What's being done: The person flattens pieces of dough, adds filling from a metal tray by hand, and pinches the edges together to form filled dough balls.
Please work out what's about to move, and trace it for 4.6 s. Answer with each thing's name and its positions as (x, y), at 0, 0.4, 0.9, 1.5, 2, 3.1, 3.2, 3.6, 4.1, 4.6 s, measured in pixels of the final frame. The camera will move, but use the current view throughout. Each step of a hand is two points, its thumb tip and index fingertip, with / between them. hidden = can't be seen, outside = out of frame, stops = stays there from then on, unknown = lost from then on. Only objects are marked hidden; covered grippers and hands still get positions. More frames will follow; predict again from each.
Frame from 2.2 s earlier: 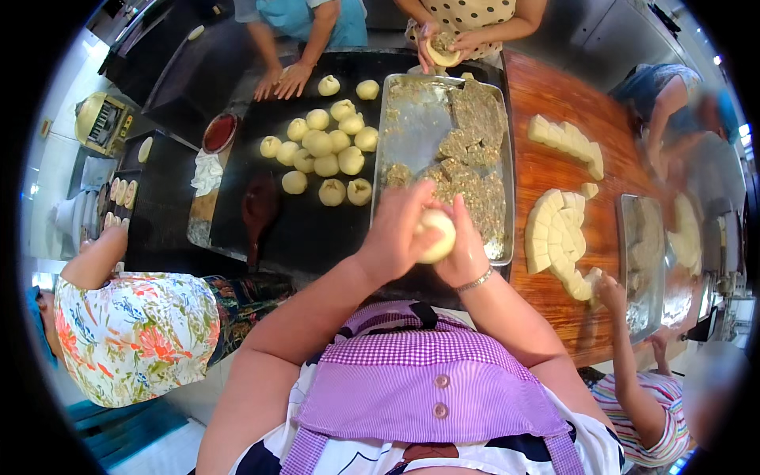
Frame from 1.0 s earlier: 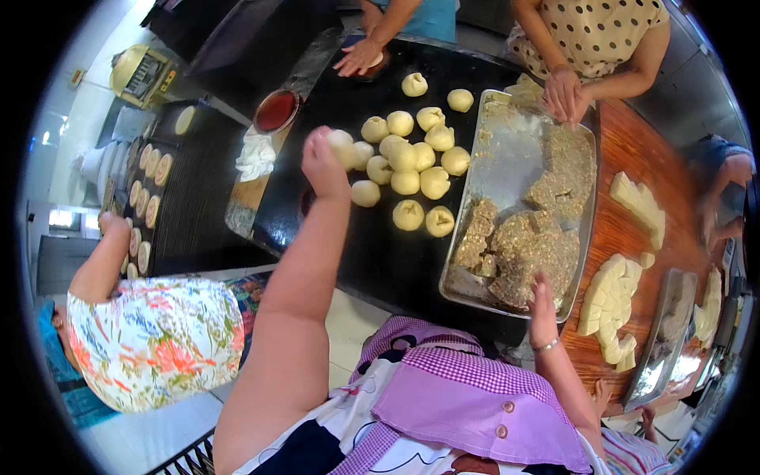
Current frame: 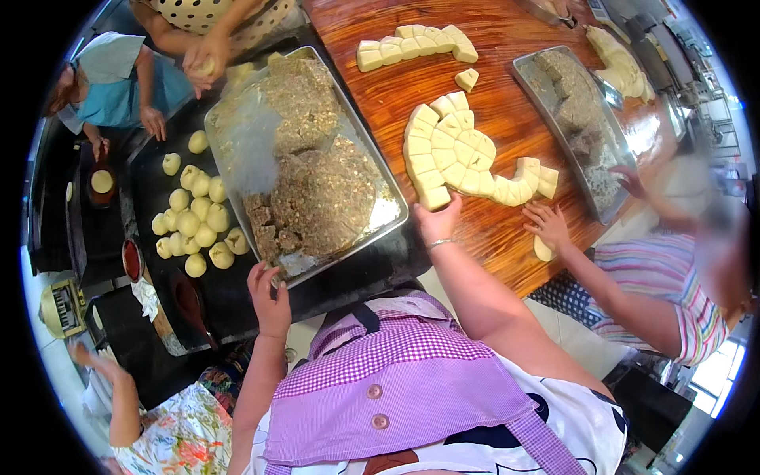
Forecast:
piece of pale dough: (436, 197) (462, 232) hidden hidden (486, 261) (355, 284) (327, 292) (291, 314) (287, 303) (301, 254)
lump of brown nut filling: hidden hidden hidden hidden hidden hidden hidden hidden (309, 179) (298, 243)
left hand: (278, 289)/(273, 274) (293, 301)/(293, 289) (307, 298)/(310, 290) (322, 296)/(327, 288) (319, 312)/(323, 299) (310, 257)/(346, 255) (290, 262)/(331, 257) (257, 304)/(286, 291) (259, 294)/(279, 281) (273, 222)/(296, 209)
right hand: (416, 208)/(448, 195) (451, 243)/(468, 227) (456, 242)/(476, 222) (460, 244)/(485, 224) (439, 259)/(467, 232) (364, 288)/(364, 271) (344, 292)/(344, 275) (332, 184)/(314, 140) (323, 185)/(299, 167) (313, 245)/(283, 216)

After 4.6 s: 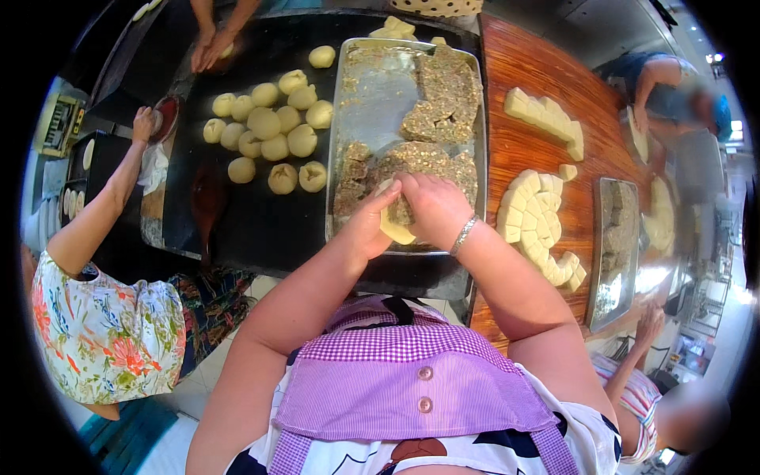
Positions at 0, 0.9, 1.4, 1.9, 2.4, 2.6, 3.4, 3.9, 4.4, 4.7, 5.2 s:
piece of pale dough: (397, 223) (441, 206) (444, 213) (447, 214) (445, 195) (447, 211) (447, 198) (441, 208) (450, 229) (445, 226) (446, 241)
lump of brown nut filling: (401, 213) (426, 223) (441, 230) (441, 220) (442, 199) (440, 225) hidden hidden hidden (446, 224) (444, 238)
left hand: (392, 180)/(412, 181) (440, 204)/(442, 192) (441, 207)/(449, 190) (434, 190)/(453, 186) (425, 173)/(444, 168) (432, 198)/(442, 187) (440, 188)/(442, 178) (410, 195)/(429, 186) (454, 267)/(456, 194) (459, 273)/(446, 174) (459, 279)/(460, 194)
right hand: (414, 222)/(403, 180) (462, 200)/(448, 189) (452, 203)/(442, 186) (462, 195)/(464, 179) (465, 183)/(456, 171) (447, 202)/(448, 182) (447, 198)/(452, 179) (424, 211)/(434, 186) (448, 210)/(445, 192) (487, 220)/(470, 185) (458, 222)/(442, 201)

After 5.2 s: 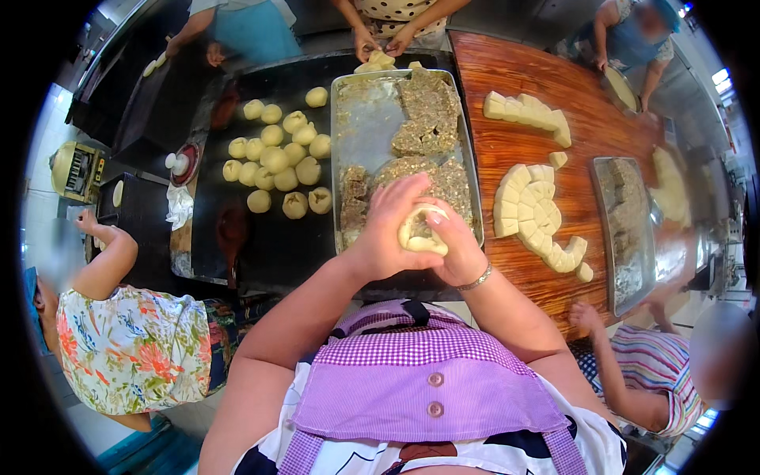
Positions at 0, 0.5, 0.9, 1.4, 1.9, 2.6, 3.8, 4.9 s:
piece of pale dough: (423, 230) (422, 233) (425, 243) (423, 245) (420, 242) (410, 241) (225, 239) (219, 187)
left hand: (440, 263)/(427, 188) (446, 268)/(434, 198) (452, 279)/(434, 206) (440, 274)/(426, 204) (438, 268)/(425, 198) (430, 249)/(424, 211) (209, 234)/(215, 224) (288, 237)/(280, 219)
right hand: (429, 212)/(416, 198) (453, 213)/(419, 191) (427, 228)/(416, 205) (428, 230)/(414, 207) (435, 217)/(410, 205) (432, 204)/(398, 198) (447, 230)/(444, 229) (487, 234)/(512, 231)

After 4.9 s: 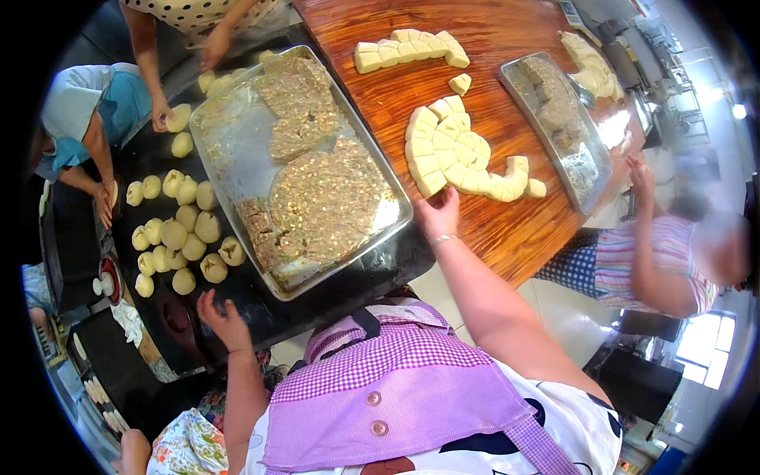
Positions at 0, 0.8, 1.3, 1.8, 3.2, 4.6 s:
piece of pale dough: (432, 183) (467, 235) (461, 234) (455, 232) (462, 239) (282, 330)
left hand: (227, 303)/(211, 291) (294, 299)/(291, 286) (315, 297)/(317, 286) (329, 299)/(332, 285) (337, 312)/(340, 299) (252, 330)/(270, 312)
right hand: (418, 198)/(442, 183) (462, 244)/(475, 227) (435, 223)/(451, 198) (446, 235)/(466, 210) (466, 242)/(483, 224) (304, 252)/(277, 219)

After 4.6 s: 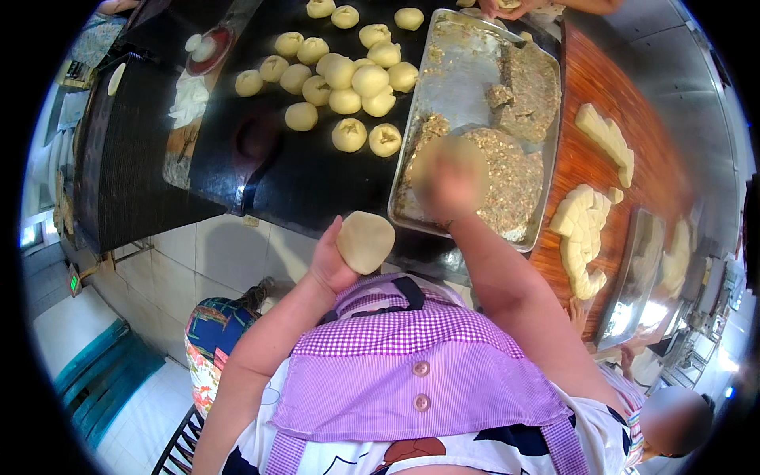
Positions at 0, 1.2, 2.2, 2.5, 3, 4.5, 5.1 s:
piece of pale dough: (366, 241) (365, 239) (403, 224) (381, 216) (389, 232) (418, 219) (475, 206)
lump of brown nut filling: hidden hidden (409, 226) (400, 228) (386, 231) (422, 219) (477, 206)
left hand: (338, 216)/(368, 216) (341, 216)/(365, 215) (406, 199)/(425, 197) (395, 208)/(409, 204) (374, 204)/(391, 207) (422, 192)/(431, 183) (472, 198)/(473, 186)
right hand: (426, 195)/(437, 152) (413, 215)/(437, 169) (396, 231)/(406, 190) (384, 230)/(391, 197) (431, 194)/(442, 165) (420, 218)/(423, 198) (491, 204)/(486, 186)

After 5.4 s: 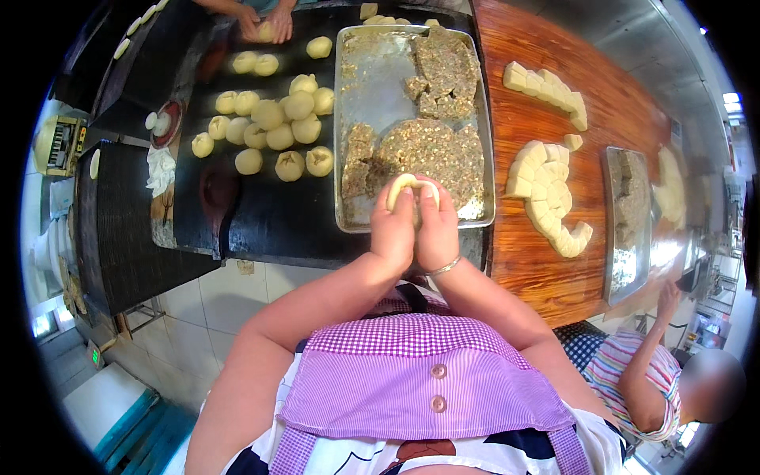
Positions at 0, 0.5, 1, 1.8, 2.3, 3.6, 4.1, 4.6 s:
piece of pale dough: (412, 192) (428, 177) (463, 164) (473, 174) (453, 181) (433, 197) (480, 228) (488, 258)
lump of brown nut filling: (411, 192) (431, 191) (463, 167) (469, 174) (452, 180) (434, 192) hidden hidden
left hand: (408, 191)/(411, 178) (418, 170)/(422, 156) (443, 141)/(440, 123) (449, 157)/(461, 145) (436, 164)/(448, 150) (450, 240)/(432, 152) (491, 260)/(502, 195) (498, 292)/(494, 201)
right hand: (423, 190)/(416, 178) (451, 171)/(448, 158) (491, 149)/(470, 138) (470, 166)/(481, 141) (459, 174)/(465, 152) (476, 178)/(448, 159) (499, 204)/(452, 209) (501, 242)/(468, 216)

